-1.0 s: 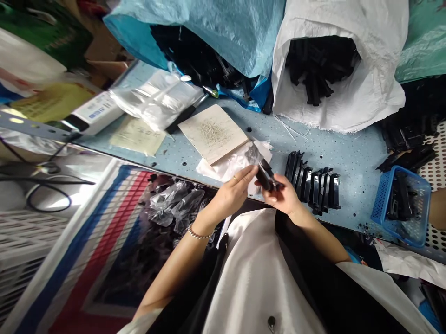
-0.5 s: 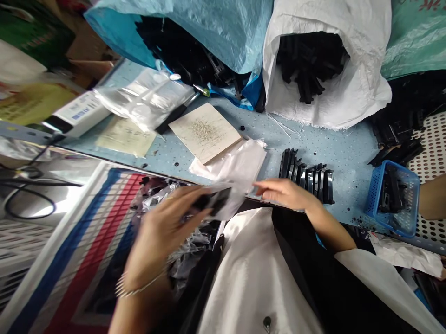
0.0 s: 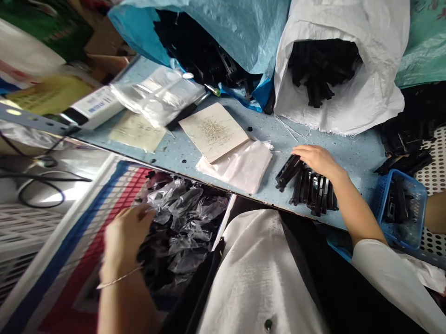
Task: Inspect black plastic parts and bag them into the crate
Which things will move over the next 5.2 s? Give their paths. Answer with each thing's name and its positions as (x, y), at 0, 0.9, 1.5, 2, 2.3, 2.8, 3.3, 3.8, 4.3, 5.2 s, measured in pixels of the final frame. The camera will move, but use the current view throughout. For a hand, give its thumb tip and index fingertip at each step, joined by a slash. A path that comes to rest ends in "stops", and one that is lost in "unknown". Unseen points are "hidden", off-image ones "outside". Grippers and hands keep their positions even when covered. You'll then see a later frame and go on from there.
black plastic part: (289, 171) (271, 152) (258, 174) hidden hidden hidden hidden hidden hidden hidden
black plastic part: (302, 186) (302, 186) (302, 186) (302, 186) (296, 181) (286, 166) (271, 177) (253, 178) hidden hidden
black plastic part: (317, 193) (317, 193) (317, 193) (317, 193) (317, 193) (317, 193) (317, 193) (317, 193) (316, 193) (272, 147)
clear plastic bag: hidden hidden hidden hidden hidden (252, 168) (252, 165) (247, 168) (150, 209) hidden
left hand: (179, 199)/(184, 190) (233, 165)/(245, 161) (253, 192)/(269, 175) unknown
right hand: (299, 156)/(289, 155) (271, 172)/(269, 176) (261, 187)/(260, 192) (307, 174)/(300, 173) (296, 190)/(305, 187) (285, 176)/(283, 173) (272, 187)/(271, 192) (257, 201)/(254, 191) (326, 185)/(310, 176) (268, 159)/(267, 166)

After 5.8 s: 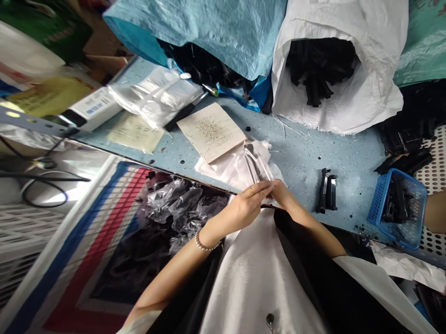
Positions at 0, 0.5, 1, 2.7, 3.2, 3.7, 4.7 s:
black plastic part: (255, 168) (190, 205) hidden hidden hidden hidden hidden
black plastic part: (328, 191) (328, 191) (328, 191) (305, 181) (153, 222) hidden hidden
clear plastic bag: (254, 165) (194, 198) hidden hidden hidden hidden hidden
clear plastic bag: hidden (271, 182) (274, 183) (303, 172) (161, 223) hidden hidden
black plastic part: hidden hidden hidden hidden hidden (320, 89) (286, 162)
left hand: (262, 199)/(277, 185) (156, 212)/(162, 195) (133, 222)/(128, 228) (300, 204)/(322, 190) (158, 219)/(156, 218) (160, 203)/(160, 206) (301, 154)/(294, 154)
right hand: (256, 184)/(264, 189) (259, 201)/(252, 189) (283, 179)/(284, 180) unknown

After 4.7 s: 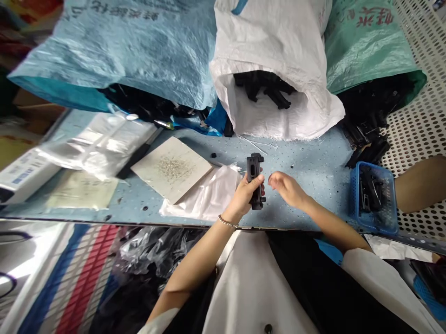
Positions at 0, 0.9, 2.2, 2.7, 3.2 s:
black plastic part: (256, 181) (273, 185) stops
black plastic part: hidden (274, 99) (258, 162) (270, 185) hidden
left hand: (264, 174)/(262, 171) (272, 168)/(269, 160) (257, 147)/(260, 158) unknown
right hand: (268, 179)/(269, 187) (279, 93)/(277, 104) (268, 190)/(268, 180) (266, 208)/(276, 196) (266, 182)/(268, 194)

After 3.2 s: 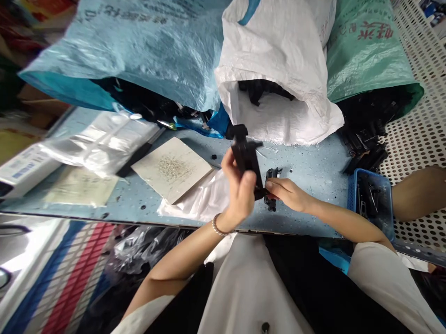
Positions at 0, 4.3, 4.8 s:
right hand: (265, 188)/(267, 199) (316, 96)/(325, 77) unknown

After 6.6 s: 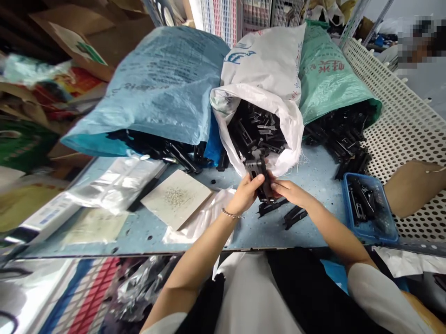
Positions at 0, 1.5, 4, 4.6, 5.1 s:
black plastic part: (259, 178) (262, 198) (265, 214) stops
left hand: (261, 176)/(269, 168) (271, 189)/(265, 188) (252, 203)/(260, 207) (249, 196)/(256, 202) (254, 210)/(250, 201)
right hand: (271, 182)/(269, 188) (303, 210)/(307, 206) (264, 195)/(264, 190) (250, 231)/(259, 230) (272, 154)/(271, 148)

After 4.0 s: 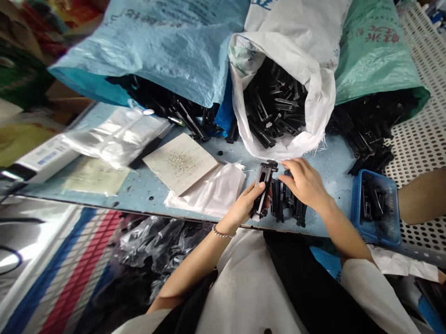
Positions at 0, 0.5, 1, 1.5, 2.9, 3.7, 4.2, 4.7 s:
black plastic part: hidden hidden (295, 120) (267, 172) (251, 187) (257, 196) (242, 161) (238, 164)
clear plastic bag: hidden hidden hidden hidden hidden (228, 190) (222, 192) (218, 191)
left hand: (265, 182)/(270, 188) (261, 174)/(265, 182) (260, 191)/(256, 181) (263, 173)/(268, 161) (256, 185)/(251, 184) (238, 190)/(237, 194) (220, 188)/(220, 193) (210, 185)/(210, 187)
right hand: (278, 176)/(278, 171) (256, 211)/(264, 211) (288, 135)/(288, 128) (278, 164)/(271, 177) (261, 207)/(261, 211) (264, 210)/(264, 196) (245, 173)/(239, 180) (237, 175)/(236, 180)

